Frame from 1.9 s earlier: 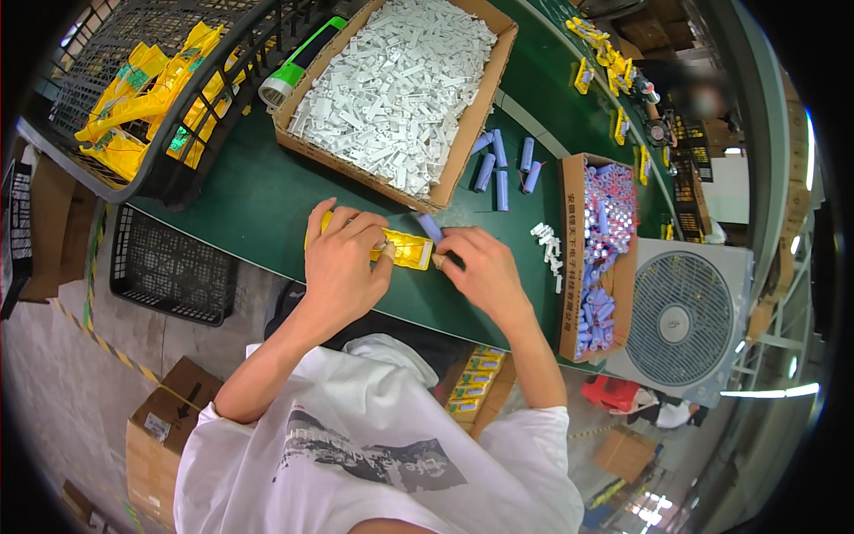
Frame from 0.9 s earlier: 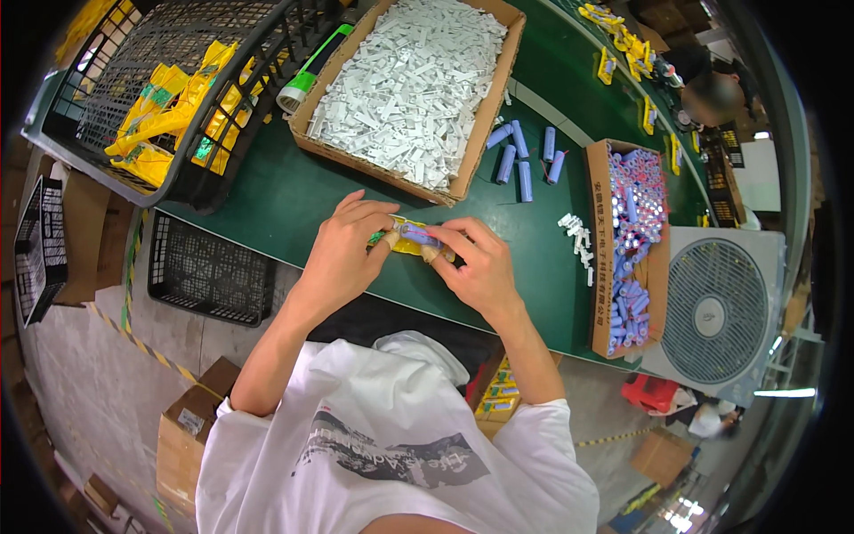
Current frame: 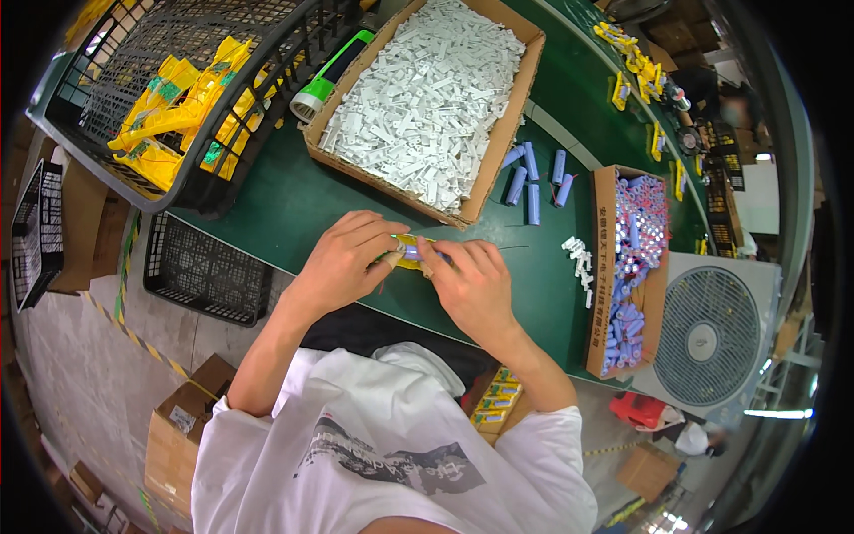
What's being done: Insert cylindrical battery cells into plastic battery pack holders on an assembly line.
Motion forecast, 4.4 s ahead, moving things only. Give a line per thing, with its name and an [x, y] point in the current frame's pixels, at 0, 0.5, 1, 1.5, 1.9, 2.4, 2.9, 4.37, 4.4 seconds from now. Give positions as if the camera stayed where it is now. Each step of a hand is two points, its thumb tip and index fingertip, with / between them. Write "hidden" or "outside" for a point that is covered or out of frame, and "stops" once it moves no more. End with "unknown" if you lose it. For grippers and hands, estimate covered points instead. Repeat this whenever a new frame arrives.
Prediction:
yellow plastic battery holder: [400, 250] [393, 251] [483, 208] [589, 65] [603, 77] [605, 99] stops
purple cylindrical battery cell: [419, 254] [414, 254] [522, 224] [592, 70] [606, 82] [608, 101] stops
yellow plastic battery holder: hidden hidden hidden [165, 21] [370, 240] [399, 240] [403, 239] [399, 248] [399, 247]
small white plastic clip: [520, 118] [520, 118] [520, 118] [520, 118] [520, 118] [518, 119] [516, 121] [473, 278] [464, 277]
left hand: [391, 258]/[389, 248] [378, 254]/[379, 242] [220, 58]/[215, 33] [124, 32]/[125, 7] [288, 238]/[285, 180] [319, 232]/[318, 188] [417, 257]/[412, 239] [407, 247]/[400, 247] [409, 247]/[401, 246]
right hand: [437, 269]/[422, 241] [422, 276]/[422, 249] [489, 237]/[511, 208] [573, 74]/[594, 78] [560, 83]/[568, 82] [507, 112]/[507, 99] [503, 114]/[503, 102] [471, 257]/[482, 261] [462, 263]/[475, 269]

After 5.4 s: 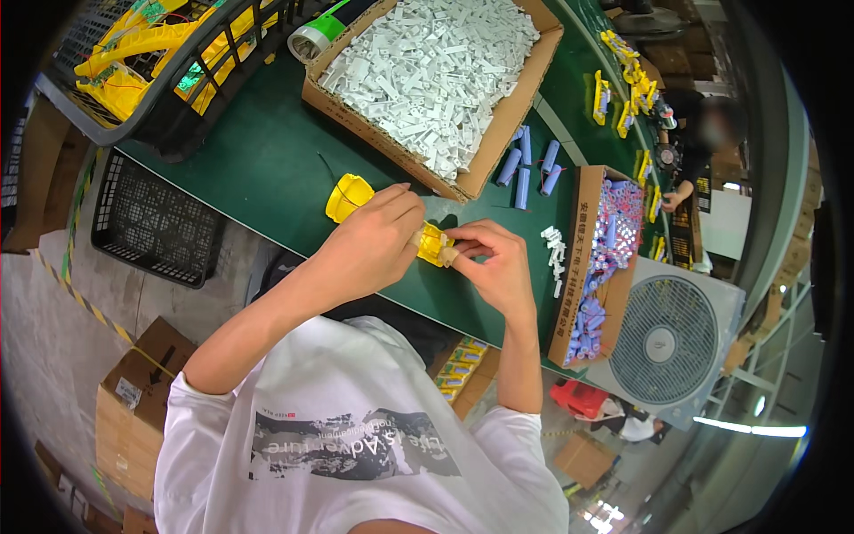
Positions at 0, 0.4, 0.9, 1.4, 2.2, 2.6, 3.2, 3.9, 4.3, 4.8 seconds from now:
purple cylindrical battery cell: [522, 188] [522, 188] [522, 188] [522, 188] [522, 188] [523, 190] [417, 231] [411, 235] stops
left hand: [411, 235]/[415, 225] [413, 235]/[419, 225] [413, 238]/[419, 229] [412, 240]/[418, 230] [396, 228]/[389, 225] [392, 230]/[385, 225] [385, 230]/[389, 219] [376, 235]/[384, 221] [369, 232]/[380, 211] [364, 239]/[376, 192]
right hand: [449, 253]/[450, 232] [453, 259]/[452, 235] [458, 256]/[458, 243] [459, 251]/[456, 241] [453, 248]/[451, 230] [534, 202]/[527, 190] [424, 249]/[429, 226] [419, 247]/[419, 227] stops

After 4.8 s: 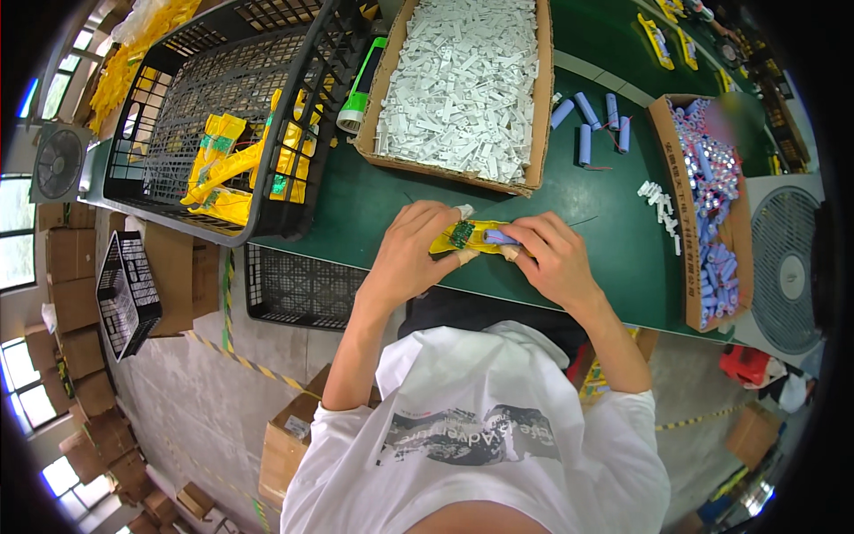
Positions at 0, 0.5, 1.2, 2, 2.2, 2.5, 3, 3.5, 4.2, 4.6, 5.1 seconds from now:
purple cylindrical battery cell: [502, 238] [501, 237] [496, 238] [496, 239] [498, 239] [496, 242] [494, 238] [491, 239] [491, 240] [496, 238] [507, 259]
left hand: [468, 254]/[462, 212] [473, 255]/[472, 205] [470, 254]/[467, 220] [469, 247]/[464, 237] [470, 247]/[466, 240] [469, 243]/[466, 240] [471, 248]/[468, 231] [462, 256]/[461, 220] [469, 255]/[464, 210] [471, 255]/[468, 215] [473, 263]/[472, 222]
right hand: [517, 249]/[509, 231] [513, 249]/[507, 230] [507, 251]/[505, 232] [508, 251]/[506, 231] [509, 251]/[507, 231] [511, 254]/[505, 234] [511, 250]/[502, 235] [509, 252]/[501, 237] [510, 249]/[500, 234] [514, 249]/[502, 232] [486, 239]/[487, 227]

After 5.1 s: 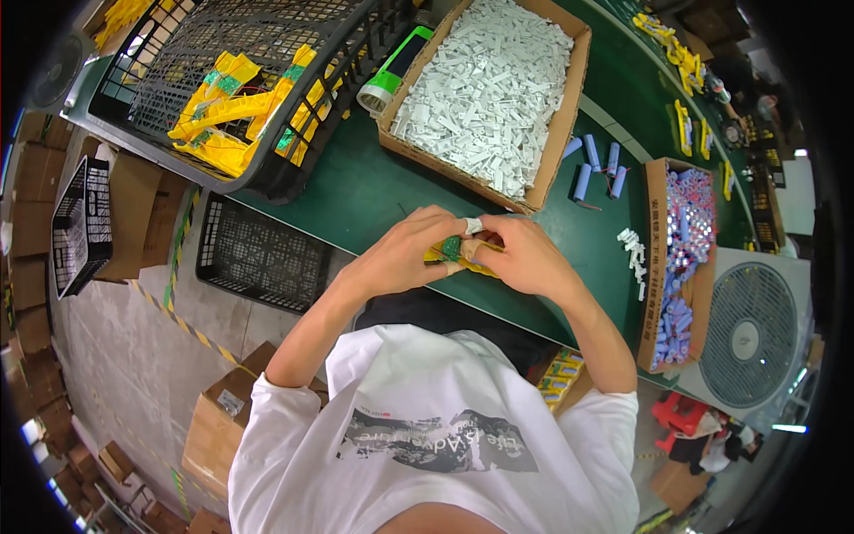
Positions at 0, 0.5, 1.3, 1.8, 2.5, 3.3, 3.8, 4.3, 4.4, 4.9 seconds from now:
yellow plastic battery holder: [460, 251] [482, 262] [494, 299] [502, 299] [547, 274] [560, 283] [550, 267] [579, 259] [579, 259] [544, 253]
purple cylindrical battery cell: [488, 271] [494, 294] [478, 322] [494, 324] [534, 294] [545, 301] [541, 286] [575, 277] [575, 277] [537, 270]
white oval plastic piece: hidden hidden hidden hidden hidden hidden outside [581, 320] [576, 317] [561, 263]
left hand: [454, 268]/[464, 228] [462, 284]/[443, 231] [495, 281]/[496, 278] [500, 282]/[514, 285] [389, 13]/[384, 32] outside outside [558, 330]/[564, 327] [557, 326]/[566, 319] [552, 241]/[546, 217]
right hand: [473, 248]/[474, 237] [487, 261]/[480, 255] [512, 304]/[499, 300] [517, 300]/[510, 297] [561, 280]/[555, 275] [570, 290]/[566, 298] [565, 269]/[561, 274] [577, 326]/[582, 307] [569, 321]/[575, 303] [557, 272]/[556, 260]

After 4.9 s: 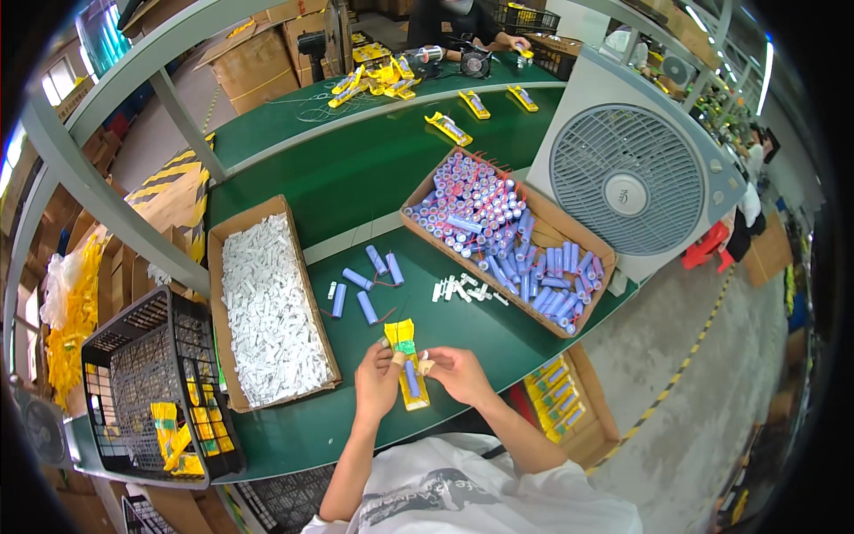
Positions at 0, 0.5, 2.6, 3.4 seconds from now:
yellow plastic battery holder: [448, 128] [448, 128] [418, 274] [417, 333]
purple cylindrical battery cell: [454, 129] [454, 129] [436, 281] [430, 346]
yellow plastic battery holder: [407, 363] [397, 364] [383, 366] [407, 397]
purple cylindrical battery cell: [412, 379] [400, 383] [400, 383] [421, 418]
white oval plastic piece: [423, 356] [417, 355] [407, 352] [430, 380]
left hand: [399, 355]/[385, 341] [394, 351]/[398, 348] [397, 357]/[385, 341] [416, 386]/[410, 366]
right hand: [424, 367]/[420, 358] [419, 361]/[411, 352] [447, 302]/[452, 284] [433, 390]/[420, 363]

